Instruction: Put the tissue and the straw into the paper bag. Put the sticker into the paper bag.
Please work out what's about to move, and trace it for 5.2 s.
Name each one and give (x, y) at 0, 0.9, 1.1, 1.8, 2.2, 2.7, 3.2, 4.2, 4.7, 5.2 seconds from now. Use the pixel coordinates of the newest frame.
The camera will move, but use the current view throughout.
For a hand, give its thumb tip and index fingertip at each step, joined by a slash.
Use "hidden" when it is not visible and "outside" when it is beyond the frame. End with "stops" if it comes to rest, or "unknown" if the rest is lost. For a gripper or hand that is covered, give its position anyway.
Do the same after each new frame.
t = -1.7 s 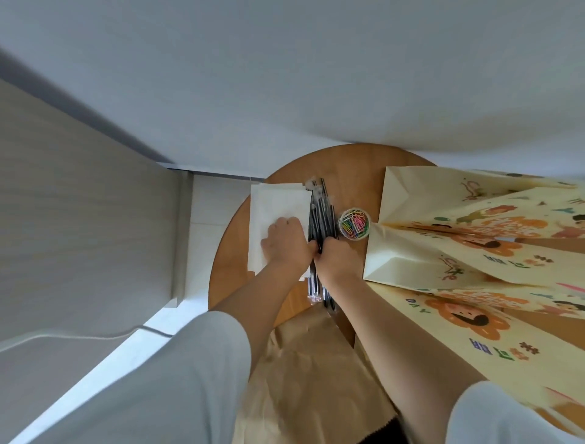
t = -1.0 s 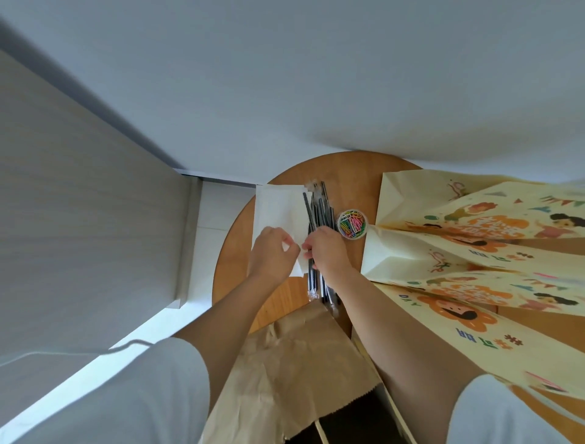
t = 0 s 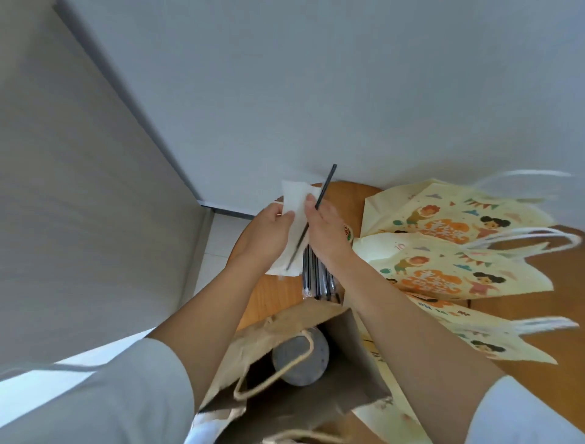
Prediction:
white tissue: (296, 225) (390, 295) (445, 362) (256, 380) hidden hidden hidden hidden hidden hidden
wrapped black straw: (312, 217) (428, 357) (482, 405) (255, 429) hidden hidden hidden hidden hidden hidden
brown paper bag: (297, 371) (297, 371) (297, 371) (290, 376) (300, 355) (293, 341) (278, 302) (280, 345) stops
left hand: (293, 208)/(296, 216) (364, 335)/(361, 298) (267, 389)/(271, 389) outside/(244, 370) (284, 434)/(240, 353) (274, 368)/(271, 365) (264, 336)/(269, 326) (282, 265)/(301, 264) (307, 233)/(301, 246) (304, 235)/(305, 245)
right hand: (307, 197)/(296, 209) (433, 340)/(458, 323) (480, 390)/(489, 394) (272, 429)/(261, 395) (389, 349)/(363, 312) (363, 384)/(350, 306) (321, 352)/(323, 327) (336, 278)/(330, 289) (349, 232)/(345, 236) (349, 236)/(346, 237)

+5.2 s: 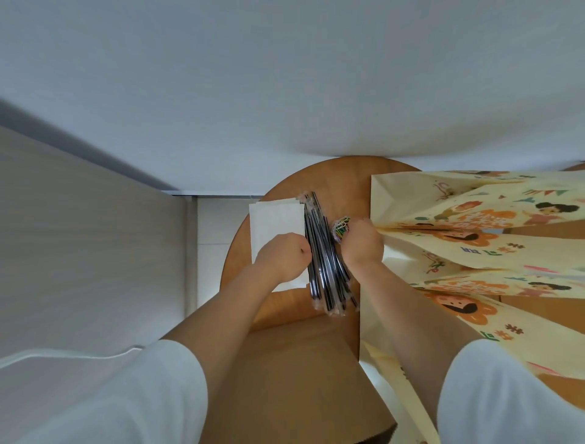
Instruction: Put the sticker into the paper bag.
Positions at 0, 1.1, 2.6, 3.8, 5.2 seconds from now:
left hand: (304, 247)/(307, 258) (323, 246)/(330, 240) (301, 256)/(306, 261) (298, 252)/(300, 259) outside
right hand: (357, 232)/(354, 231) (348, 233)/(348, 233) (319, 248)/(319, 252) (315, 236)/(316, 241) outside

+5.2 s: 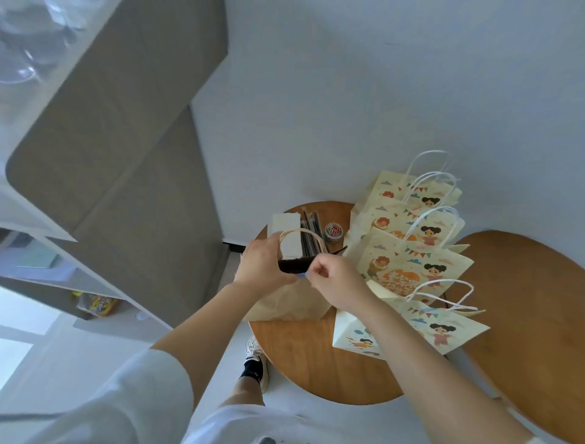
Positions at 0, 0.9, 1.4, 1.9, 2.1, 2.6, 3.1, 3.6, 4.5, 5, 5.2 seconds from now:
brown paper bag: (291, 295) (290, 295) (289, 295) (290, 297) (290, 297) (287, 297) (285, 293) (275, 353) (553, 415) (536, 307) (530, 272)
small blue paper clip: (303, 276) (292, 258) (295, 256) (290, 256) (289, 259) (286, 267) (284, 275) (272, 346) outside outside outside
left hand: (300, 271)/(286, 237) (283, 254)/(287, 261) (285, 251)/(283, 256) (284, 252)/(284, 259) (284, 252)/(284, 258) (281, 251)/(281, 261) (267, 270)/(264, 280) (249, 338)/(248, 338) outside outside/(582, 272) (573, 230)/(563, 235)
right hand: (308, 271)/(310, 280) (301, 253)/(296, 255) (302, 259)/(299, 258) (295, 248)/(291, 247) (297, 252)/(294, 253) (295, 266)/(287, 260) (321, 283)/(323, 256) (325, 350)/(330, 351) outside outside outside

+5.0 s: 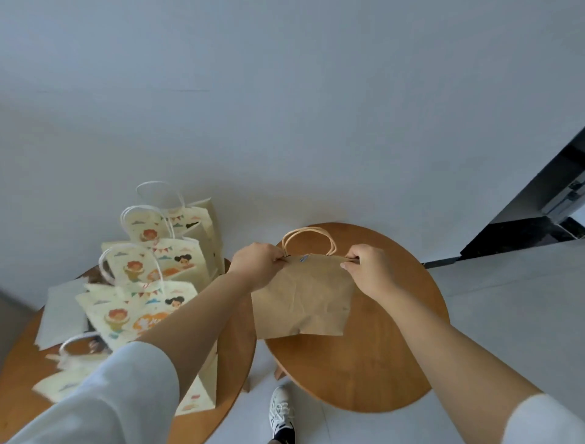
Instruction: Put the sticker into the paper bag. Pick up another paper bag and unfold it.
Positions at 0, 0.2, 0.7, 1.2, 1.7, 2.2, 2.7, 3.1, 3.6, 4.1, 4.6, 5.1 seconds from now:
brown paper bag: (303, 297) (307, 252) (305, 214) (305, 216) (299, 219) stops
small blue paper clip: (303, 259) (304, 222) (303, 189) (306, 192) (306, 184) hidden hidden hidden hidden hidden hidden hidden
left hand: (285, 256)/(282, 262) (288, 221)/(289, 227) (287, 192)/(288, 199) (285, 192)/(288, 190) (284, 201)/(282, 194) (171, 321)/(162, 284) unknown
right hand: (342, 263)/(349, 269) (338, 224)/(344, 225) (336, 190)/(332, 194) (327, 193)/(333, 179) (320, 206)/(325, 187) (193, 321)/(192, 283) unknown

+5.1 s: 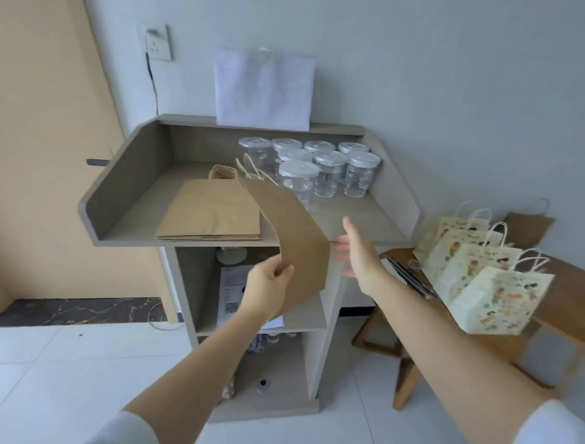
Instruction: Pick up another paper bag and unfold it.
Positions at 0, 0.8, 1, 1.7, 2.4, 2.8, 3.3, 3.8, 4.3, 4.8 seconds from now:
brown paper bag: (294, 240) (460, 266) (458, 277) (503, 284) (493, 294) (482, 318) (460, 313) (465, 312) (462, 298) (457, 293)
left hand: (288, 266)/(299, 261) (433, 221)/(422, 233) (476, 242)/(468, 252) (542, 295)/(510, 261) (500, 283)/(517, 287) (470, 298)/(478, 307) (406, 283)/(405, 282) (442, 300)/(436, 306) (442, 284)/(444, 288) (444, 271)/(437, 279)
right hand: (342, 219)/(330, 239) (473, 287)/(457, 267) (469, 336)/(469, 282) (518, 263)/(495, 260) (494, 276)/(485, 274) (482, 306)/(473, 299) (533, 315)/(528, 311) (509, 312)/(504, 314) (485, 289)/(486, 293) (477, 270)/(476, 277)

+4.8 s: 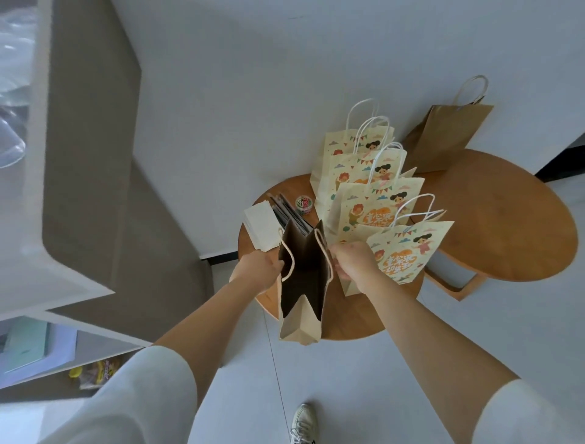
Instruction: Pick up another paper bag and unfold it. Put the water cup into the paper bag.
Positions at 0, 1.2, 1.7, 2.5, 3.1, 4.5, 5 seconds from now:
brown paper bag: (304, 282) (287, 290) (287, 290) (287, 290) (287, 290) (290, 267) (301, 274)
clear lidded water cup: outside outside (18, 163) (107, 212) (305, 276) (353, 209) (360, 200)
left hand: (279, 256)/(275, 267) outside outside outside outside/(293, 370) (260, 253)/(251, 278) (260, 271)/(250, 247)
right hand: (331, 246)/(330, 257) outside outside outside outside/(279, 338) (351, 238)/(368, 180) (345, 224)/(369, 169)

